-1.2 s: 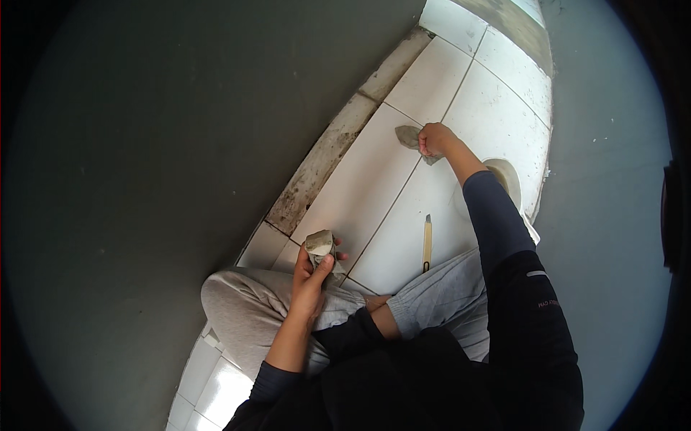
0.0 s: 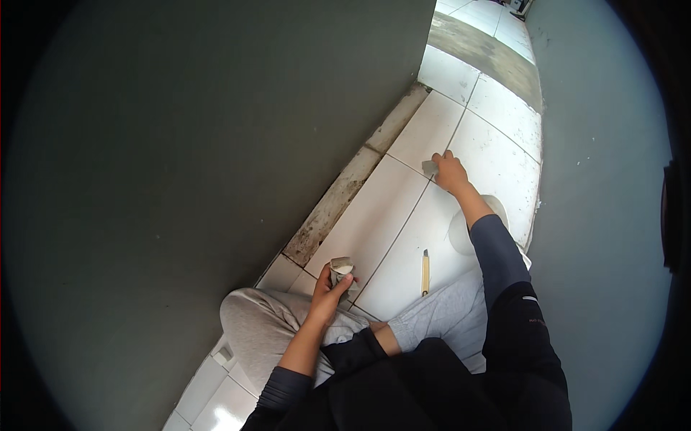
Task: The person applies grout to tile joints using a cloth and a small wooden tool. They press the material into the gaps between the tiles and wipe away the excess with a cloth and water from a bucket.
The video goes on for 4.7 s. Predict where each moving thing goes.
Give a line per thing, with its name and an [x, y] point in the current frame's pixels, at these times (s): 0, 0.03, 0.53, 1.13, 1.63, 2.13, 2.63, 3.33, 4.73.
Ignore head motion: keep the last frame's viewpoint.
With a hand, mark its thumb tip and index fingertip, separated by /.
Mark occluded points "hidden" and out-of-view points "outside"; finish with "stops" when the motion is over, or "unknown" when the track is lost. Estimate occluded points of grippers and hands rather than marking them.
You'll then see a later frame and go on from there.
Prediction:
crumpled grey-green cloth: [431, 169] [431, 170] [479, 203] [464, 226] [459, 224] [458, 219] [461, 215] [479, 207] [429, 218]
folded grey rag with pale patch: [342, 272] [342, 271] [346, 271] [387, 279] [452, 235] [447, 224] [447, 223] [425, 230] [404, 258]
left hand: [353, 276]/[348, 265] [353, 275]/[348, 264] [357, 276]/[354, 265] [404, 284]/[400, 269] [472, 238]/[468, 226] [467, 226]/[463, 216] [467, 225]/[462, 214] [447, 234]/[439, 222] [352, 305]/[345, 285]
right hand: [441, 172]/[436, 164] [443, 172]/[437, 164] [505, 196]/[494, 192] [468, 230]/[465, 219] [458, 230]/[463, 219] [461, 227]/[463, 212] [464, 218]/[467, 207] [482, 191]/[476, 204] [408, 254]/[403, 238]

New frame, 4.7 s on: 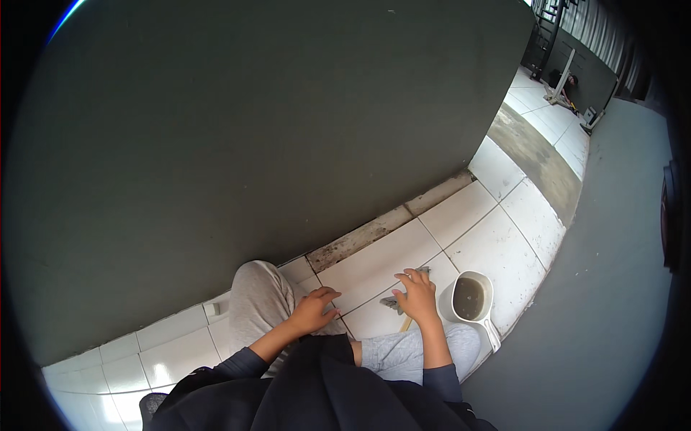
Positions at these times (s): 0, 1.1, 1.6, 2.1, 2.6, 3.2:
left hand: [338, 310]/[340, 294] [458, 293]/[455, 295] [469, 292]/[466, 292] [466, 289]/[469, 287] [460, 287]/[468, 281] [348, 278]/[358, 248]
right hand: [397, 292]/[398, 279] [462, 300]/[459, 302] [471, 300]/[470, 297] [475, 299]/[478, 296] [471, 298]/[476, 293] [474, 290]/[487, 280]

